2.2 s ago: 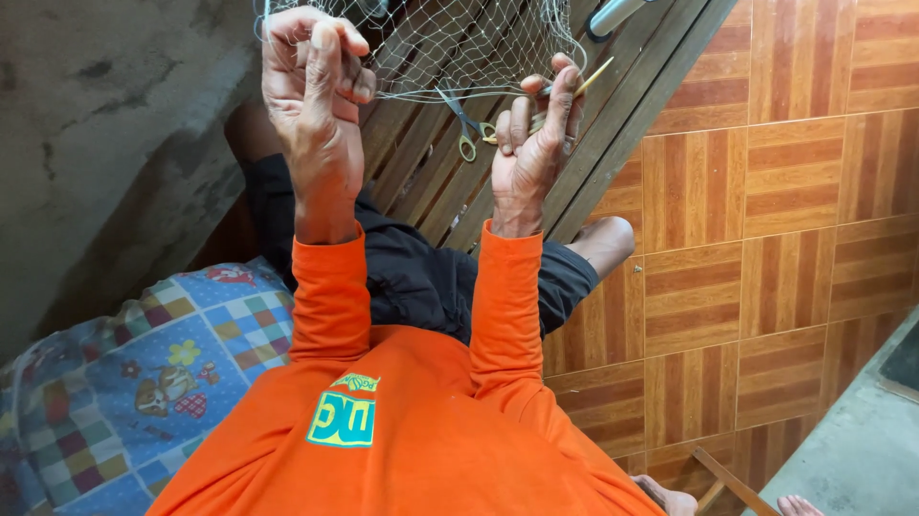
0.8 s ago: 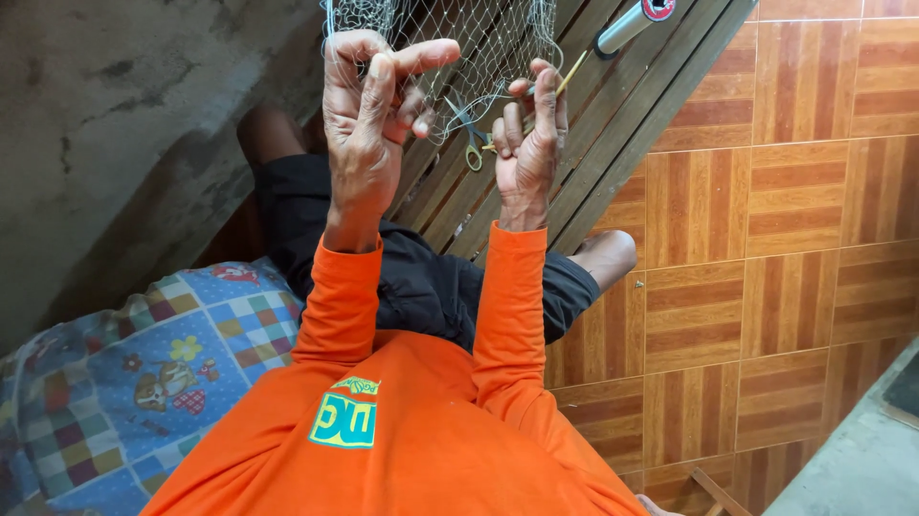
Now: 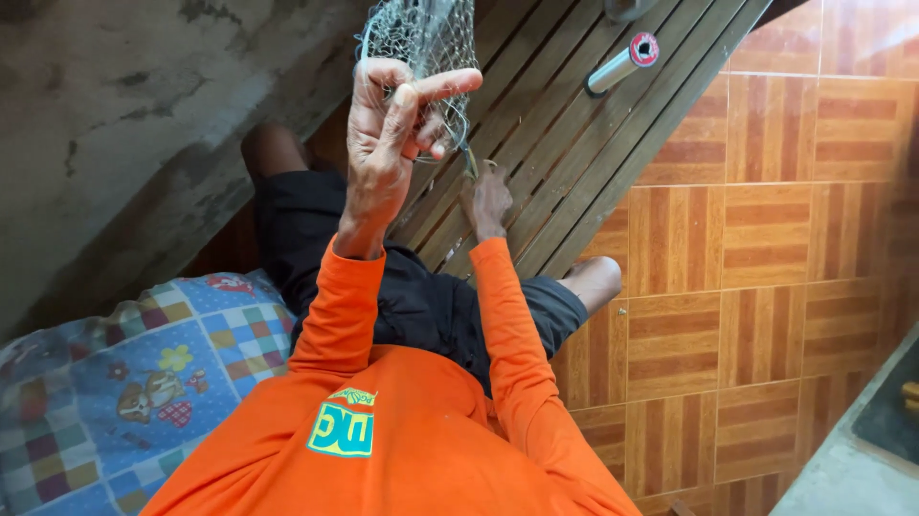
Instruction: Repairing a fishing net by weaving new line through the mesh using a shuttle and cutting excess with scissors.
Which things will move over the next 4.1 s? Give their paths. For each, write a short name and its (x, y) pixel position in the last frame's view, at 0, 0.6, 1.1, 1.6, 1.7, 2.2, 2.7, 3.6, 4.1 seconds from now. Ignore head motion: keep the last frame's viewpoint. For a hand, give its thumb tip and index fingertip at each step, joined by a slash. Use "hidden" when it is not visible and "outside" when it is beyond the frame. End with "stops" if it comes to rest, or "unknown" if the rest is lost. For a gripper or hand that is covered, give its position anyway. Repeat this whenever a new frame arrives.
white mesh fishing net: (427, 43) (410, 29) (393, 43) (420, 138) (420, 138) (422, 135) (415, 120) (399, 72) (392, 74)
yellow netting shuttle: hidden hidden (506, 157) (497, 218) (491, 220) (488, 222) (482, 216) (479, 211) (481, 228)
yellow-handled scissors: (471, 162) (466, 163) (480, 144) (453, 200) (448, 207) (450, 202) (432, 200) (416, 193) (422, 215)
left hand: (407, 95)/(401, 103) (389, 87)/(382, 98) (361, 81)/(357, 90) (377, 106)/(379, 135) unknown
right hand: (468, 174)/(478, 165) (470, 175)/(482, 173) (494, 177)/(474, 158) (481, 253)/(452, 219) (472, 254)/(447, 220) (464, 249)/(441, 214) (456, 243)/(437, 210) (449, 235)/(434, 205) (457, 255)/(440, 224)

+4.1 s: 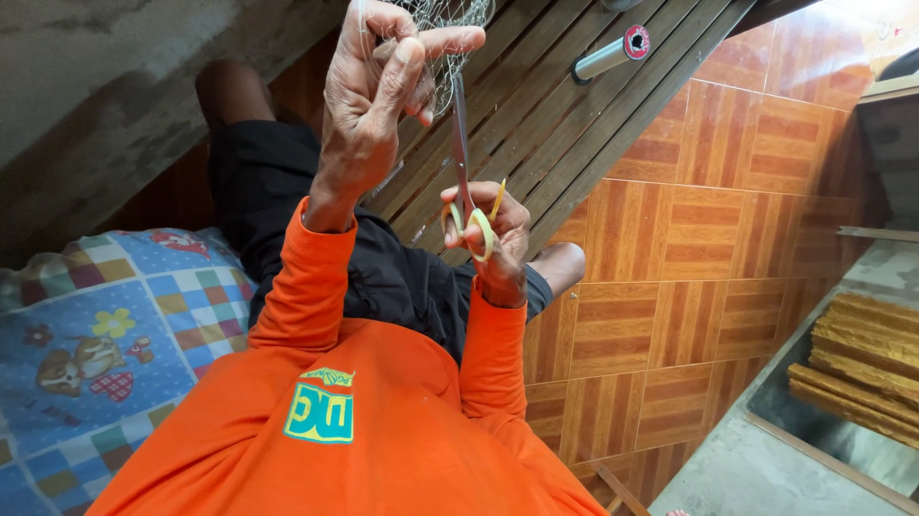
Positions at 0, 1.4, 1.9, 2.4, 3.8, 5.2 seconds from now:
white mesh fishing net: (442, 20) (437, 13) (435, 11) (438, 11) (438, 8) (477, 32)
yellow netting shuttle: (497, 204) (496, 179) (499, 193) (492, 188) (485, 198) (551, 99)
yellow-handled scissors: (464, 183) (462, 154) (467, 167) (463, 164) (455, 172) (529, 153)
left hand: (415, 49)/(403, 57) (422, 59)/(412, 66) (420, 51)/(416, 57) (426, 54)/(421, 63) (419, 44)/(409, 53) (442, 45)/(430, 59)
right hand: (473, 229)/(450, 195) (471, 206)/(446, 172) (474, 219)/(449, 186) (469, 213)/(444, 179) (451, 214)/(443, 182) (551, 129)/(557, 98)

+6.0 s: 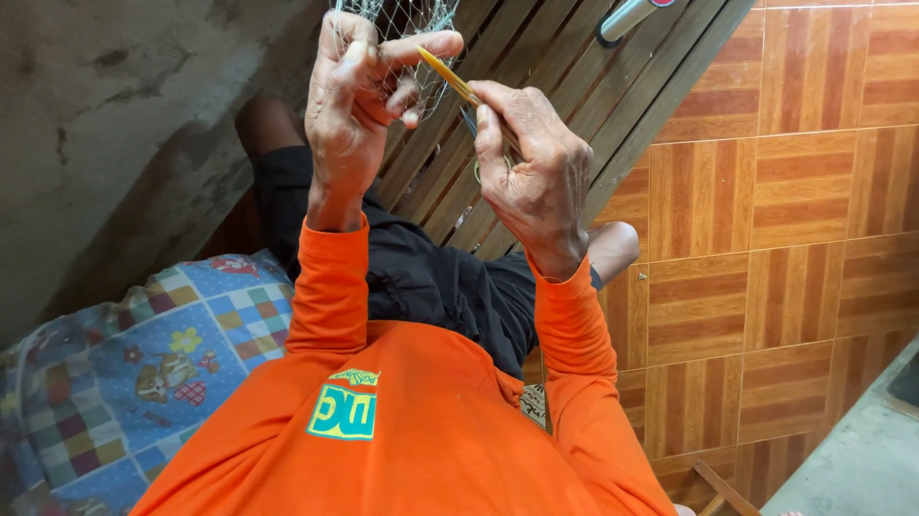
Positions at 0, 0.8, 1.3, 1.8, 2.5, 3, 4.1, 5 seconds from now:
white mesh fishing net: (409, 22) outside outside outside outside outside stops
yellow netting shuttle: (462, 89) (421, 76) (421, 73) (436, 66) (423, 47) (446, 39) (518, 31) (479, 20)
left hand: (364, 50)/(360, 67) (325, 50)/(321, 70) (338, 55)/(332, 70) (367, 56)/(359, 67) (382, 34)/(393, 33) (372, 15)/(327, 14) (469, 16)/(470, 11) (446, 22)/(450, 5)
right hand: (489, 108)/(471, 90) (458, 103)/(440, 83) (450, 102)/(434, 76) (460, 79)/(448, 65) (447, 59)/(440, 37) (463, 35)/(460, 29) (472, 93)/(503, 26) (527, 75)/(508, 68)

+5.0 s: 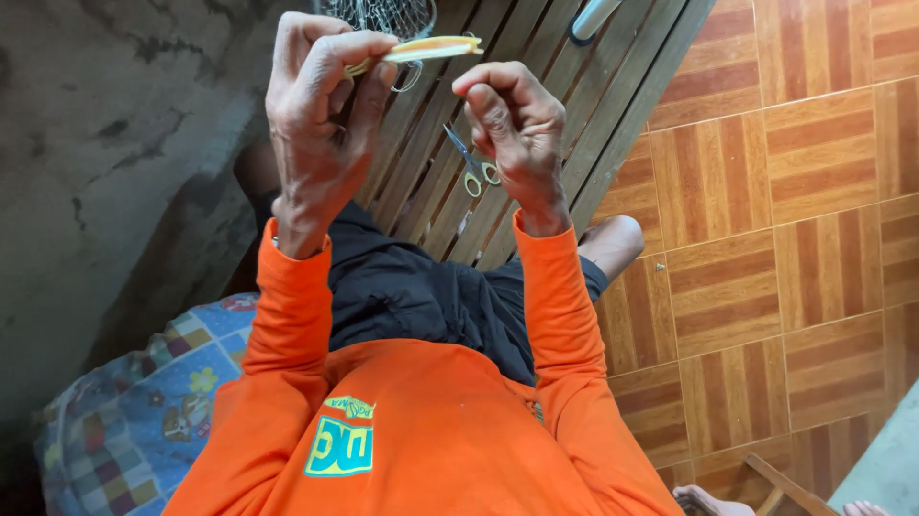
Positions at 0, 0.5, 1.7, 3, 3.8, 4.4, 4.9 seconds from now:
white mesh fishing net: (385, 17) (385, 17) (385, 17) (385, 17) (385, 17) (387, 62) (378, 66)
yellow netting shuttle: (416, 50) (424, 55) (401, 118) (407, 169) (379, 174) (398, 184) (365, 137)
left hand: (386, 57)/(387, 41) (379, 84)/(370, 28) (394, 135)/(402, 134) (432, 129)/(427, 113) (410, 125)/(403, 116) (419, 133)/(415, 126) (405, 110)/(415, 117)
right hand: (477, 92)/(460, 87) (528, 116)/(506, 121) (451, 100)/(438, 94) (439, 119)/(426, 107) (446, 126)/(442, 124) (418, 102)/(420, 111) (433, 117)/(407, 106)

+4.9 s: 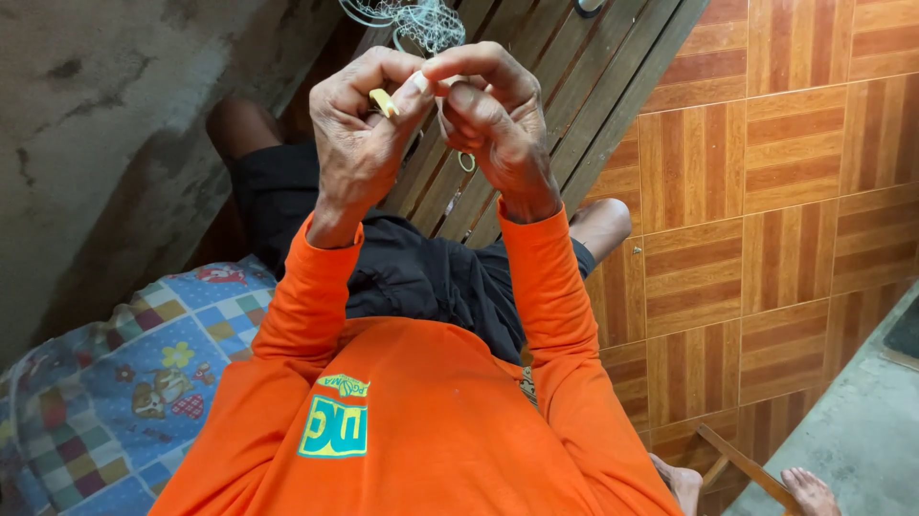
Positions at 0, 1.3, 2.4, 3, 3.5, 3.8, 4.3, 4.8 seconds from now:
white mesh fishing net: (416, 22) (415, 23) (425, 36) (422, 42) (404, 40) (399, 34) (405, 39) (423, 50)
yellow netting shuttle: (382, 102) (409, 152) (399, 119) (387, 137) (399, 166) (370, 155) (360, 126) (381, 154)
left hand: (429, 75)/(437, 84) (440, 110)/(437, 102) (449, 116)/(431, 125) (434, 121)/(430, 124) (418, 127)/(410, 121) (401, 120)/(406, 117) (401, 105)/(388, 128) (428, 120)/(421, 125)
right hand: (460, 85)/(432, 70) (491, 68)/(474, 75) (455, 99)/(436, 77) (479, 116)/(472, 115) (424, 98)/(409, 95) (432, 92)/(417, 102) (417, 104)/(392, 71) (444, 111)/(442, 106)

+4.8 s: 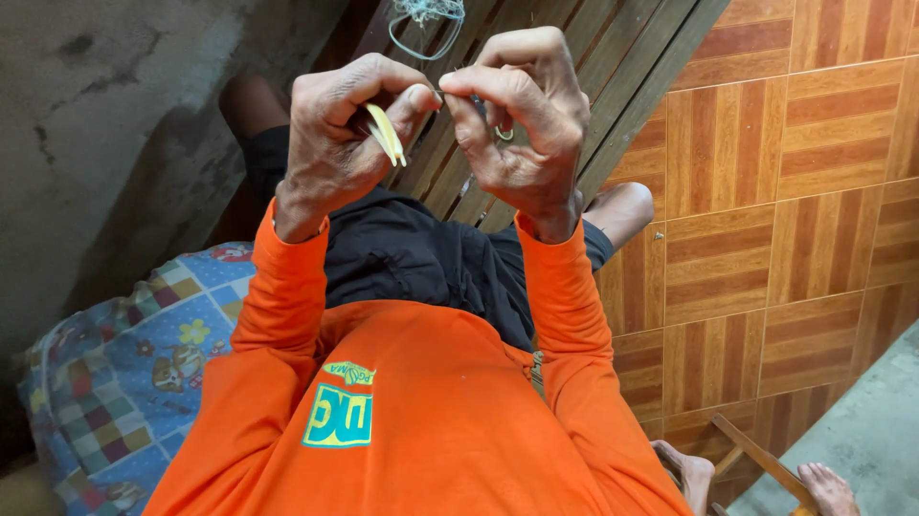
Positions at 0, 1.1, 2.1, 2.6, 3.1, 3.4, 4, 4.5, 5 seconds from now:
white mesh fishing net: (427, 17) (366, 19) (430, 10) outside outside (432, 4) (443, 27) (450, 33) (420, 1)
yellow netting shuttle: (383, 132) (364, 200) (269, 170) (299, 85) (336, 106) (360, 134) (326, 103) (307, 110) (345, 152)
yellow-handled scissors: (503, 129) (503, 129) (503, 129) (503, 129) (503, 129) (503, 129) (503, 129) (503, 129) (484, 127)
left hand: (433, 96)/(427, 101) (394, 144)/(335, 88) (310, 129)/(319, 143) (402, 33)/(364, 50) (443, 36)/(392, 11) (453, 50)/(445, 50) (440, 43)/(433, 57) (425, 42)/(423, 51) (444, 49)/(440, 41)
right hand: (449, 86)/(446, 80) (432, 61)/(429, 57) (499, 11)/outside (494, 25)/(495, 6) (493, 18)/(495, 10) (500, 32)/(503, 19) (491, 35)/(491, 27) (489, 82)/(497, 71) (483, 143)/(494, 124)

